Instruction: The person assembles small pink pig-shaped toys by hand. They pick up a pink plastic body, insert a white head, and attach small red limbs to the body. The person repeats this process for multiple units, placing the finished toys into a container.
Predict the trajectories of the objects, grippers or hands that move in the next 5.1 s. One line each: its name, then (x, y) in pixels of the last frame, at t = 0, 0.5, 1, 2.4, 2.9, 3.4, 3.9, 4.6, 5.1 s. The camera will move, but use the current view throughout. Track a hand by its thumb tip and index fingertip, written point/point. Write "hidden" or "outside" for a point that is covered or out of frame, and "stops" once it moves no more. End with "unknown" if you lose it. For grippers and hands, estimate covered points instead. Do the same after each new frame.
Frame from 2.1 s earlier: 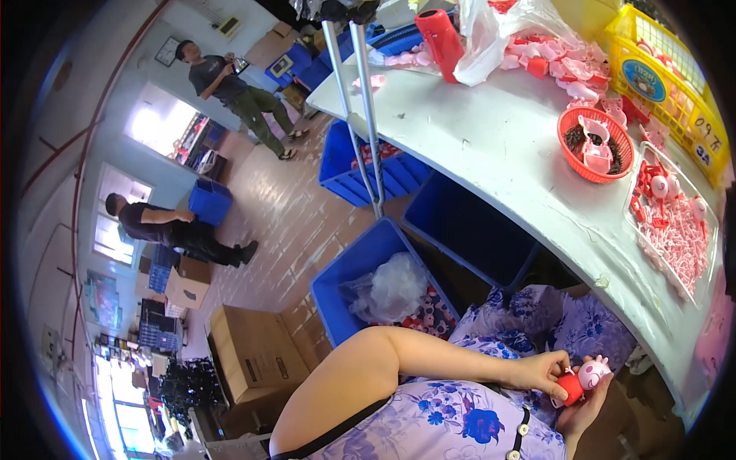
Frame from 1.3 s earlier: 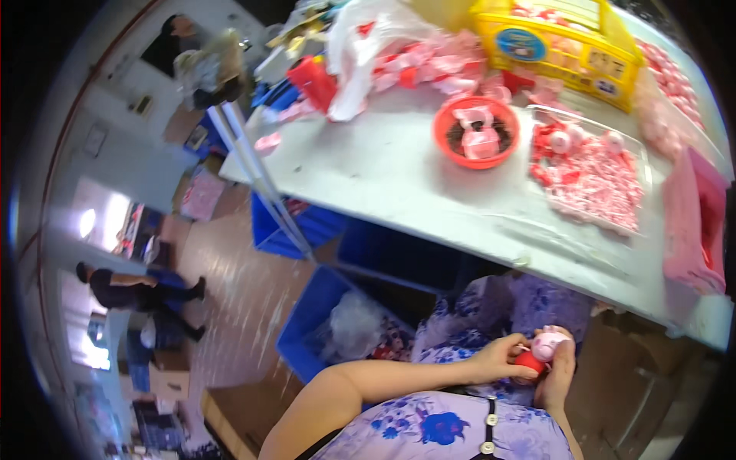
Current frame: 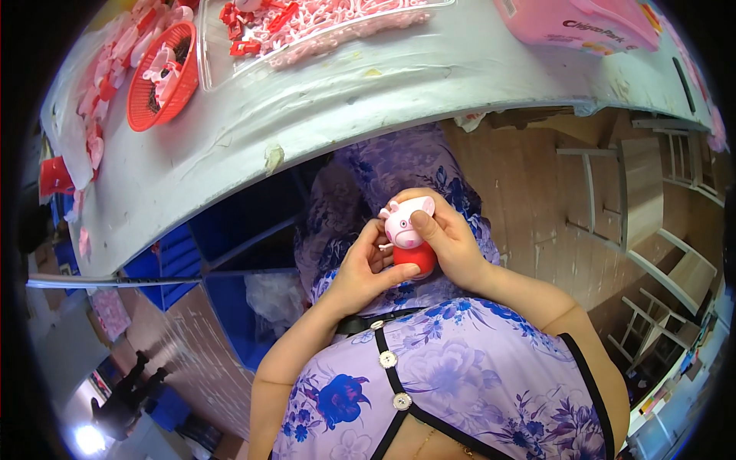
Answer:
assembled pink pig toy with red dress: (409, 238) (393, 258) (380, 280) (379, 261) (353, 200) (335, 156) (331, 144) hidden hidden
left hand: (414, 266)/(400, 226) (383, 276)/(382, 231) (381, 299)/(371, 266) (359, 267)/(357, 242) (360, 231)/(348, 197) (348, 197)/(332, 158) (351, 189)/(332, 148) unknown
right hand: (413, 213)/(395, 203) (383, 260)/(386, 224) (401, 305)/(385, 253) (400, 281)/(393, 236) (391, 217)/(371, 182) (369, 195)/(356, 139) (376, 177)/(351, 127) (403, 206)/(385, 187) (450, 118)/(442, 122)

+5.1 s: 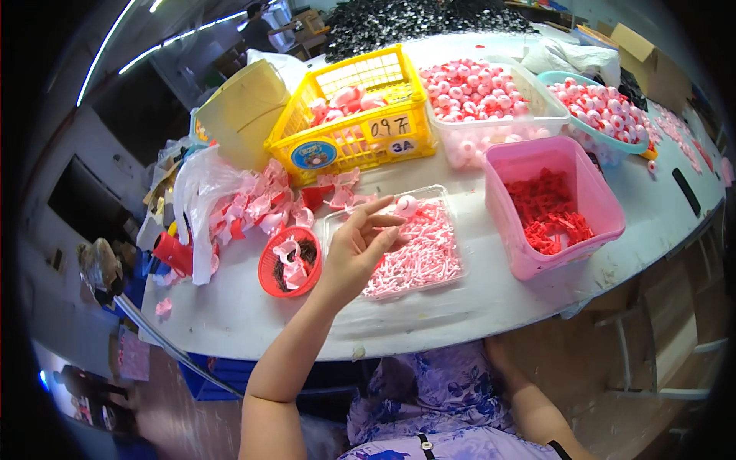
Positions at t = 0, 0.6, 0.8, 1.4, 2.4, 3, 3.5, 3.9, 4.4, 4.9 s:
pink and red pig body half-shell: (348, 199) (348, 199) (348, 199) (345, 198) (435, 290) (459, 296) (456, 297) (455, 301) stops
left hand: (392, 230)/(389, 199) (286, 223)/(285, 203) (292, 211)/(294, 194) (330, 210)/(335, 199) (424, 332)/(420, 318) (440, 342)/(445, 322) (408, 313)/(410, 299) (372, 251)/(372, 238) (373, 232)/(371, 223) (375, 270)/(371, 258)

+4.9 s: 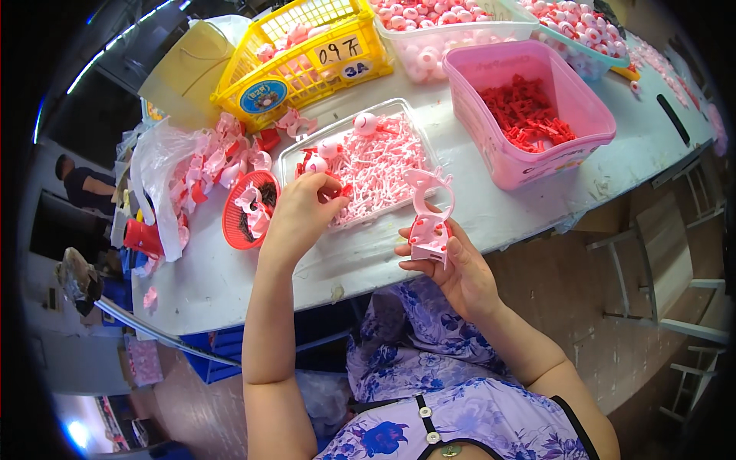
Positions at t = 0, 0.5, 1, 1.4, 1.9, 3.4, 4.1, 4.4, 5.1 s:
pink and red pig body half-shell: (430, 223) (430, 222) (423, 226) (421, 240) (424, 241) (420, 248) (426, 246) (424, 246) (401, 257)
small red plastic connector: (343, 191) (331, 183) (420, 233) (425, 245) (423, 245) (422, 256) (427, 256) (427, 254) (404, 265)
pale pink ball head with red stem: (315, 167) (315, 167) (315, 167) (315, 167) (315, 167) (315, 167) (313, 173) (274, 191) (287, 326)
left hand: (342, 200)/(336, 188) (333, 194)/(328, 179) (407, 249)/(412, 237) (410, 265)/(425, 252) (416, 262)/(428, 242) (303, 164)/(307, 148) (326, 179)/(323, 162) (287, 198)/(279, 178) (293, 328)/(280, 320)
right hand: (452, 235)/(426, 208) (452, 234)/(425, 207) (455, 229)/(418, 210) (450, 244)/(418, 222) (455, 239)/(415, 228) (452, 240)/(411, 231) (452, 244)/(415, 237) (453, 242)/(414, 236) (433, 248)/(390, 243)

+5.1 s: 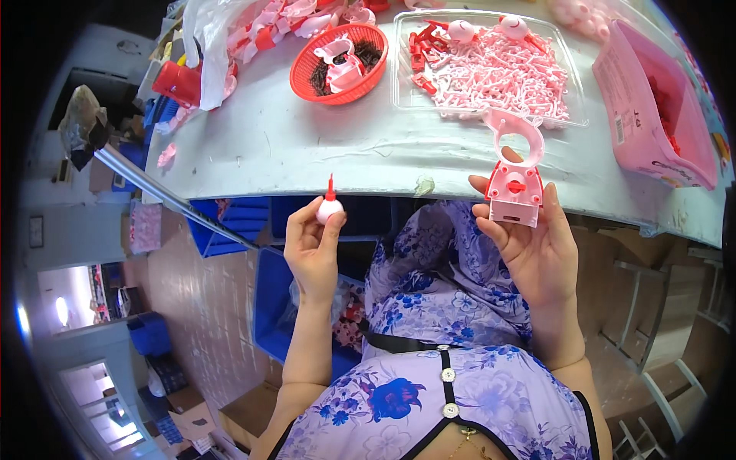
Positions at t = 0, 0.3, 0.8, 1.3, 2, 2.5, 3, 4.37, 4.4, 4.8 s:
pink and red pig body half-shell: (515, 176) (503, 178) (508, 185) (496, 189) (479, 187) (468, 221) (453, 240) (449, 247) stops
small red plastic connector: (515, 186) (503, 187) (507, 195) (495, 200) (479, 197) (471, 228) (455, 248) hidden hidden hidden
pale pink ball head with red stem: (330, 210) (334, 209) (330, 209) (319, 210) (322, 206) (359, 205) (416, 219) (450, 222) (451, 222) (458, 215)
left hand: (337, 215)/(323, 201) (335, 208)/(328, 195) (337, 212)/(321, 193) (313, 212)/(311, 192) (318, 207)/(315, 190) (358, 215)/(339, 176) (404, 246)/(399, 194) (430, 245)/(440, 201) (430, 245)/(440, 202) (432, 241)/(446, 204)
right hand: (557, 183)/(506, 156) (543, 181)/(493, 157) (550, 191)/(498, 165) (539, 192)/(485, 165) (521, 187)/(467, 167) (501, 226)/(459, 199) (483, 244)/(441, 221) (482, 247)/(434, 231) stops

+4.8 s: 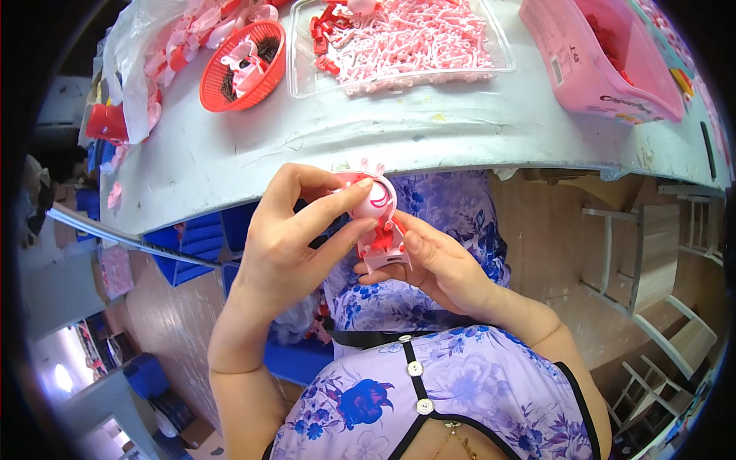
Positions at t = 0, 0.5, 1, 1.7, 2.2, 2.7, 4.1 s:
pink and red pig body half-shell: (381, 230) (389, 225) (417, 181) (465, 146) (457, 139) (428, 155) (451, 146)
pale pink ball head with red stem: (371, 198) (384, 194) (413, 144) (472, 115) (460, 111) (425, 116) (452, 112)
small pink toy arm: hidden hidden hidden hidden (349, 29) (450, 136) (482, 148)
left hand: (361, 229)/(363, 187) (364, 214)/(368, 182) (397, 203)/(406, 179) (361, 39)/(362, 23) (339, 38)/(339, 29) (405, 148)/(432, 133) (323, 19)/(326, 13)
right hand: (414, 225)/(366, 213) (422, 221)/(373, 215) (455, 182)/(402, 171) (498, 155)/(449, 130) (489, 155)/(444, 129) (468, 151)/(410, 145) (493, 157)/(432, 142)

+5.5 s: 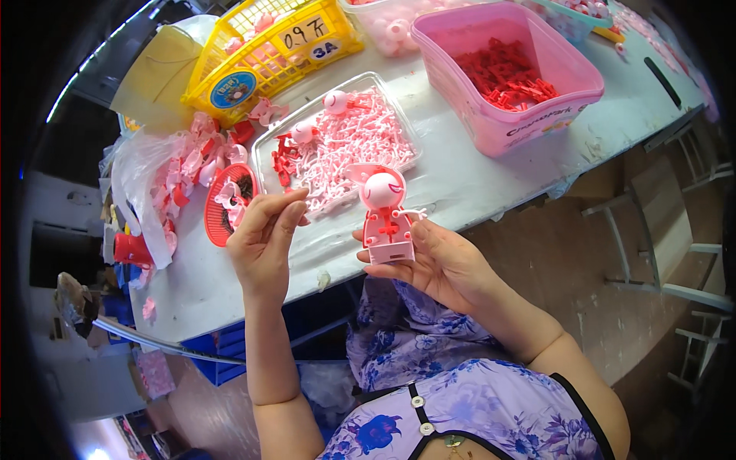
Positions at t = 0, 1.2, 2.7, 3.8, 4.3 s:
pink and red pig body half-shell: (386, 219) (386, 226) (390, 225) (409, 224) (405, 230)
pale pink ball head with red stem: (383, 190) (381, 197) (390, 195) (409, 193) (404, 200)
small pink toy arm: (412, 213) (411, 218) (421, 223) (440, 224) (437, 230)
small pink toy arm: (311, 195) (366, 222) (361, 223) (379, 222) (375, 229)
left hand: (299, 210)/(302, 193) (351, 237)/(360, 220) (318, 246)/(325, 228) (253, 194)/(249, 190) (253, 193)/(248, 186)
right hand: (415, 218)/(379, 215) (417, 224)/(379, 222) (421, 234)/(375, 222) (442, 239)/(392, 223) (438, 244)/(388, 228)

